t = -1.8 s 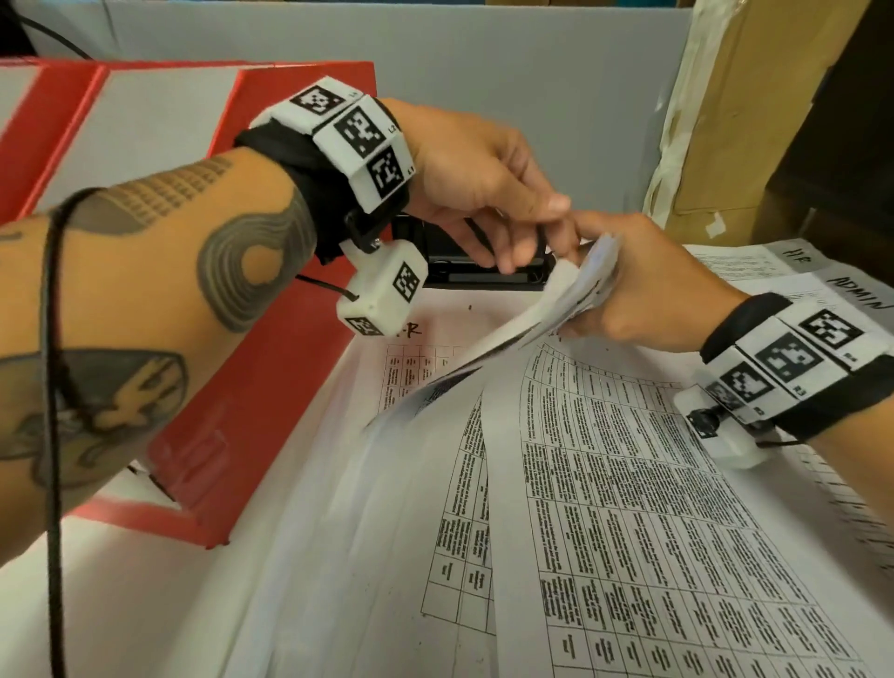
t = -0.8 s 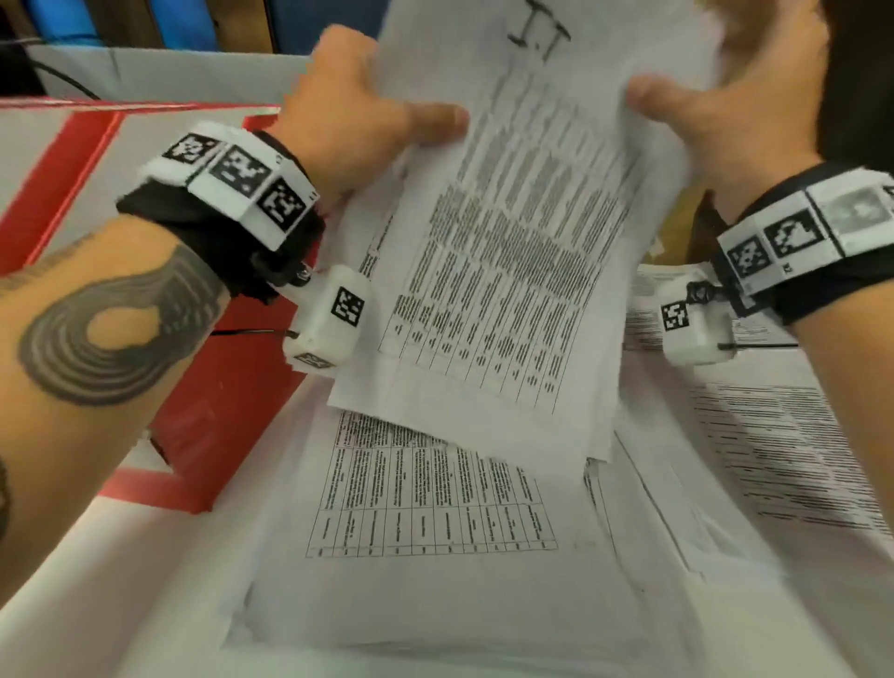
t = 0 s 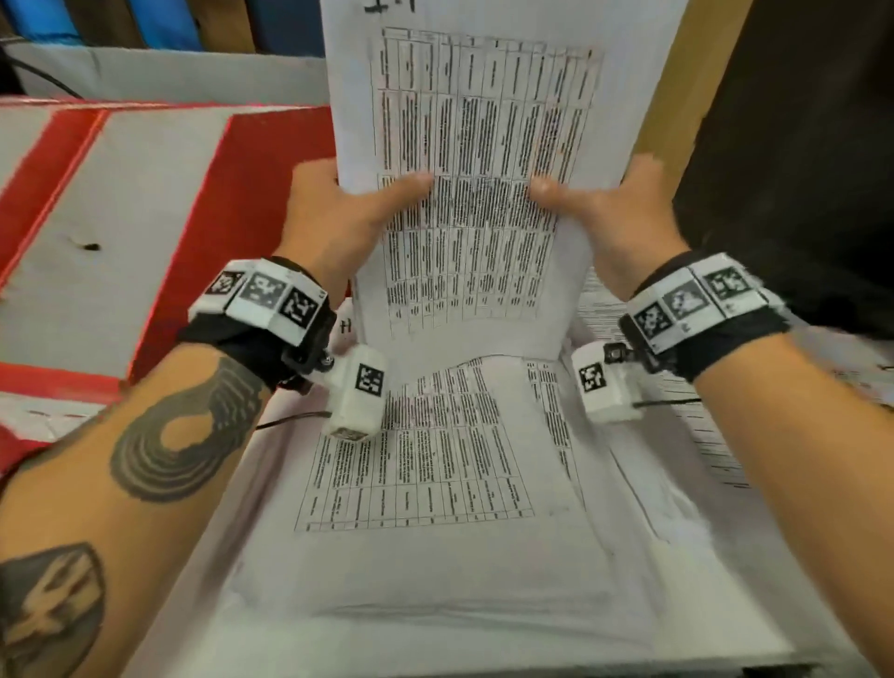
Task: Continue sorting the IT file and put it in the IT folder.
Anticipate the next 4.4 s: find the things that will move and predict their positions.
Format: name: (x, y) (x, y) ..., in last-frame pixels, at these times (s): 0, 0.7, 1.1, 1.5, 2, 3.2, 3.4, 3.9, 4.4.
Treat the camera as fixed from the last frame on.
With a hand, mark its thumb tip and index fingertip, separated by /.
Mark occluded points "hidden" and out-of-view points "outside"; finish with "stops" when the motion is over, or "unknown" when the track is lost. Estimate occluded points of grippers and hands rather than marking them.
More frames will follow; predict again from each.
bunch of printed sheets marked IT: (478, 182) (471, 175) (502, 163) (635, 158) (634, 340) (730, 432) (728, 435) (733, 409) (518, 414)
left hand: (434, 179)/(412, 162) (433, 190)/(410, 184) (444, 232)/(435, 218) (483, 218)/(494, 217) (549, 310)/(525, 304) (663, 394)/(625, 348) (662, 373)/(647, 349) (724, 319)/(690, 308) (465, 365)/(440, 348)
right hand: (519, 181)/(554, 156) (506, 214)/(534, 189) (543, 220)/(560, 192) (633, 239)/(660, 234) (708, 245)/(710, 203) (827, 434)/(856, 415) (816, 444)/(848, 420) (806, 391)/(800, 373) (713, 427)/(723, 421)

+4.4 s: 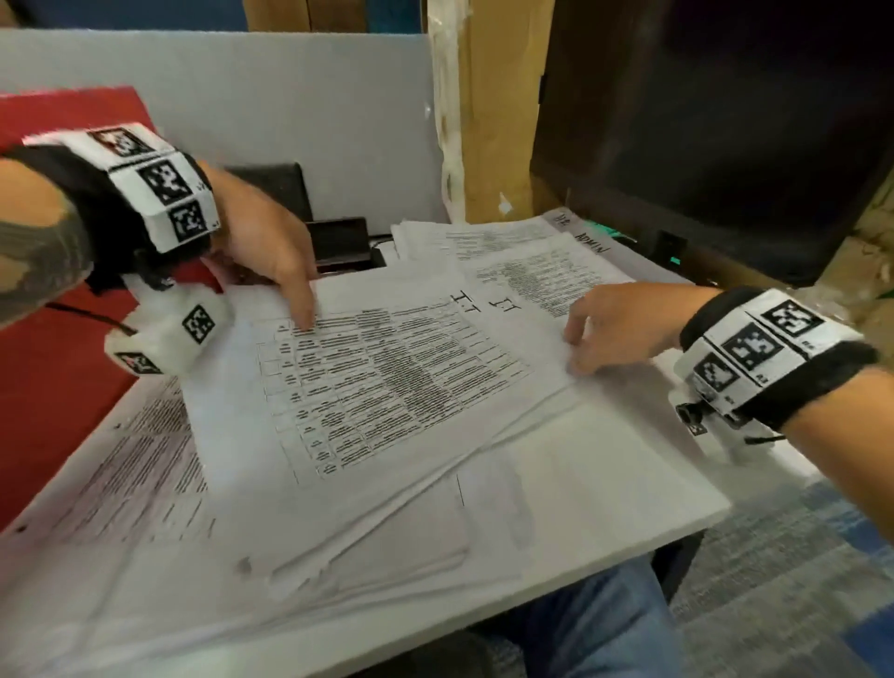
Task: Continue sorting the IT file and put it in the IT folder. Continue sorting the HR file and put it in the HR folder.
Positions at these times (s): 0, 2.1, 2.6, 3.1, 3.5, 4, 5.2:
bunch of printed sheets marked IT: (391, 391) (302, 148) (335, 176) (458, 303) (563, 367) (577, 362) (493, 264)
bunch of printed sheets marked HR: (126, 489) (126, 489) (126, 489) (126, 489) (126, 489) (126, 489) (250, 423)
left hand: (312, 354)/(301, 341) (249, 38)/(222, 44) (323, 190)/(315, 184) (432, 249)/(395, 239) (527, 301)/(501, 287) (448, 317)/(446, 328) (235, 292)/(233, 277)
right hand: (570, 365)/(581, 358) (405, 23)/(446, 6) (442, 148)/(459, 118) (470, 116)/(475, 80) (543, 274)/(532, 259) (558, 281)/(564, 277) (329, 306)/(330, 272)

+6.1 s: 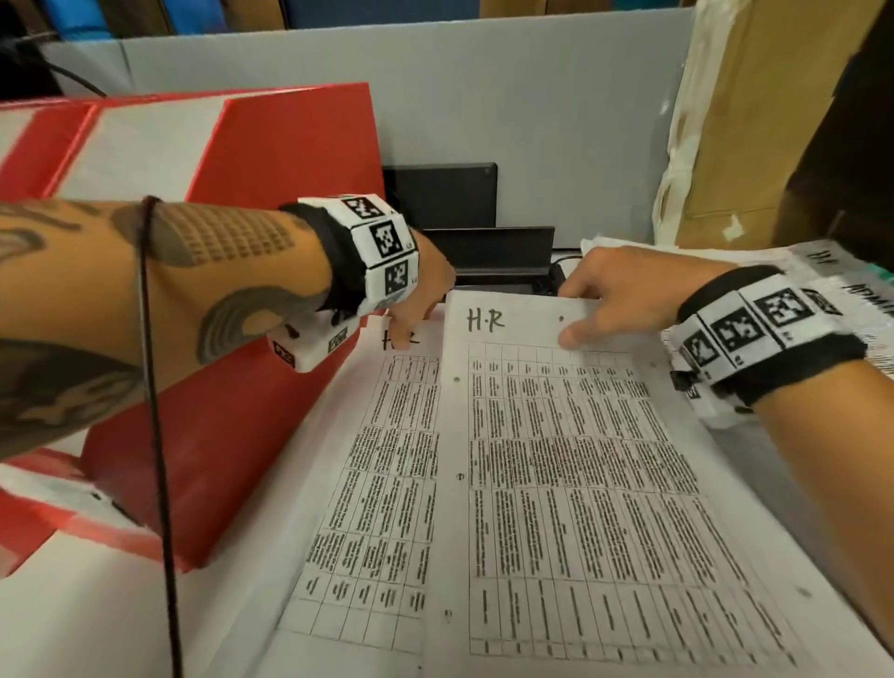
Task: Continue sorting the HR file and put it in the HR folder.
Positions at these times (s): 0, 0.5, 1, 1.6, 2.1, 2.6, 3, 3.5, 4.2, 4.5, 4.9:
bunch of printed sheets marked HR: (573, 482) (546, 468) (525, 488) (529, 500) (575, 512) (541, 489) (558, 522) (536, 518) (560, 519) (587, 532) (584, 525)
left hand: (414, 346)/(413, 320) (425, 278)/(412, 278) (470, 247)/(458, 285) (414, 325)/(408, 316) (433, 360)/(442, 350) (459, 288)/(449, 284) (456, 311)/(457, 321) (430, 282)/(416, 277) (423, 369)/(433, 349) (448, 353)/(458, 315) (443, 349)/(444, 330)
right hand: (554, 336)/(557, 329) (570, 318)/(560, 309) (515, 325)/(505, 278) (528, 348)/(512, 331) (557, 360)/(541, 334) (542, 332)/(531, 312) (537, 369)/(509, 307) (516, 362)/(504, 330) (570, 371)/(545, 337) (600, 388)/(574, 366) (570, 378)/(563, 333)

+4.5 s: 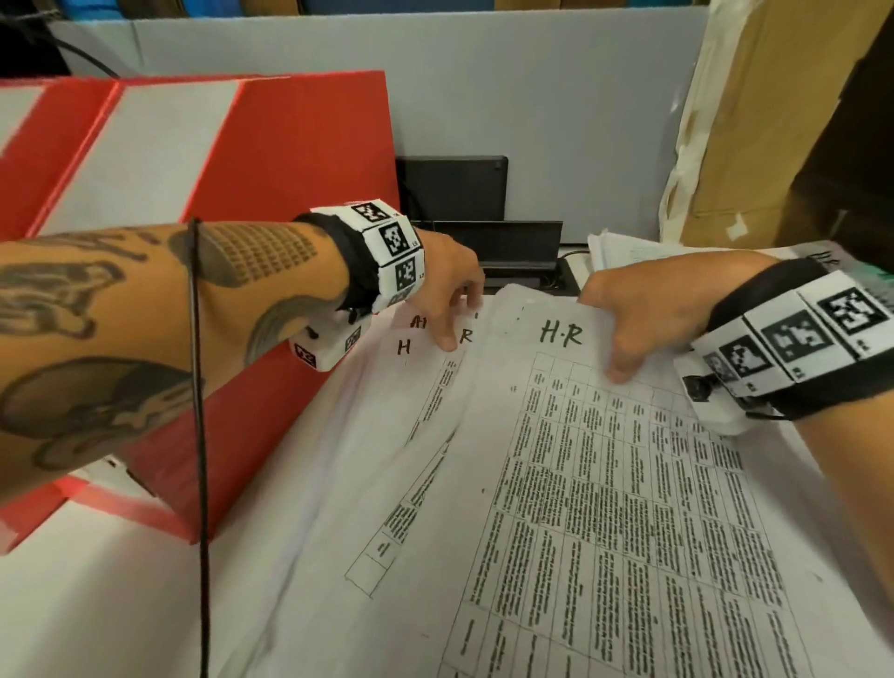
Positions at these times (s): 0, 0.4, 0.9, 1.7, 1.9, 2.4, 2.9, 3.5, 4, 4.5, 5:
bunch of printed sheets marked HR: (608, 510) (603, 504) (582, 496) (561, 485) (573, 491) (570, 499) (560, 478) (564, 473) (568, 473) (565, 467) (554, 470)
left hand: (460, 342)/(469, 306) (454, 339)/(455, 320) (452, 309)/(441, 296) (437, 345)/(428, 332) (448, 329)/(449, 319) (449, 319)/(439, 297) (523, 216)/(495, 269) (449, 312)/(437, 291) (500, 281)/(465, 303) (451, 296)/(451, 280) (497, 288)/(464, 299)
right hand: (612, 378)/(587, 355) (583, 367)/(576, 324) (569, 365)/(564, 328) (573, 367)/(542, 346) (574, 356)/(542, 330) (577, 361)/(542, 337) (565, 327)/(541, 253) (560, 343)/(536, 322) (568, 336)/(536, 272) (555, 333)/(518, 284) (558, 359)/(551, 304)

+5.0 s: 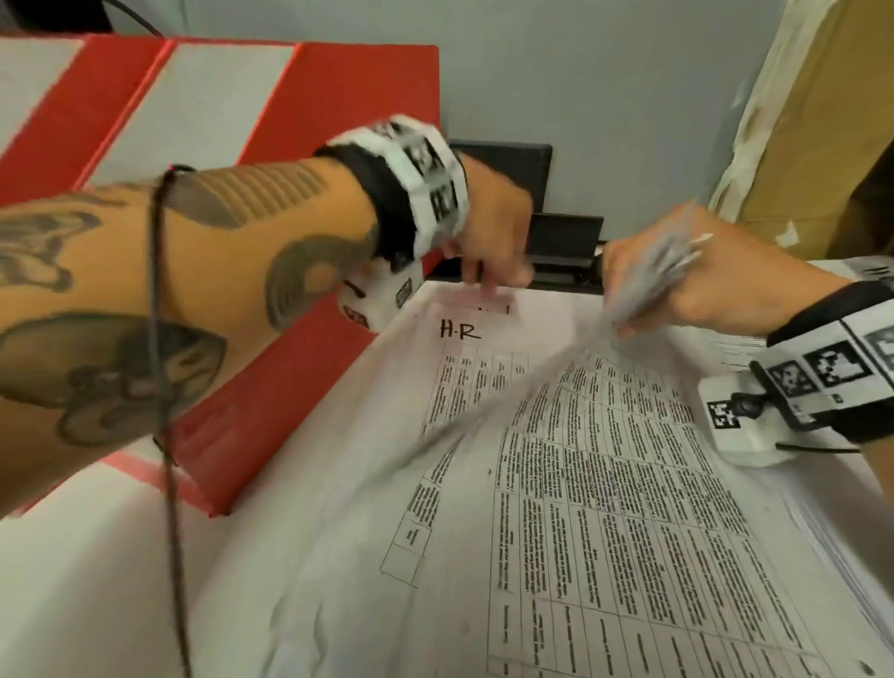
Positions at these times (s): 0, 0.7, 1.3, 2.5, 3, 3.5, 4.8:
left hand: (541, 281)/(504, 291) (491, 288)/(484, 259) (527, 266)/(525, 275) (589, 233)/(541, 271) (476, 332)/(474, 308) (555, 278)/(540, 285) (555, 271)/(519, 287)
right hand: (606, 360)/(602, 302) (597, 317)/(580, 281) (577, 341)/(558, 300) (601, 344)/(599, 302) (605, 346)/(606, 318) (596, 351)/(587, 316) (605, 351)/(586, 300)

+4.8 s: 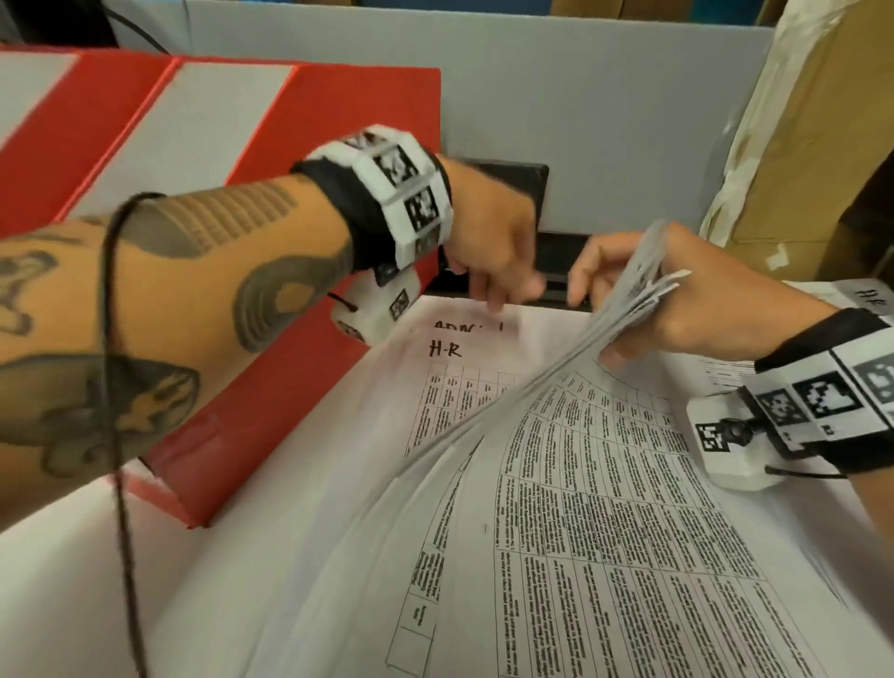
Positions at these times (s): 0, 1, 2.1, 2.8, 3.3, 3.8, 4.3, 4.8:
bunch of printed sheets marked HR: (594, 496) (592, 498) (589, 497) (589, 506) (591, 506) (573, 448) (590, 194) (639, 177)
left hand: (549, 290)/(514, 305) (587, 281)/(552, 304) (589, 257)/(554, 305) (456, 332)/(435, 320) (608, 266)/(576, 324) (623, 314)/(590, 289) outside (594, 122)/(550, 96)
right hand: (598, 371)/(579, 322) (581, 365)/(585, 329) (594, 372)/(607, 325) (588, 376)/(587, 355) (590, 362)/(603, 338) (604, 277)/(625, 198) outside (741, 148)/(758, 108)

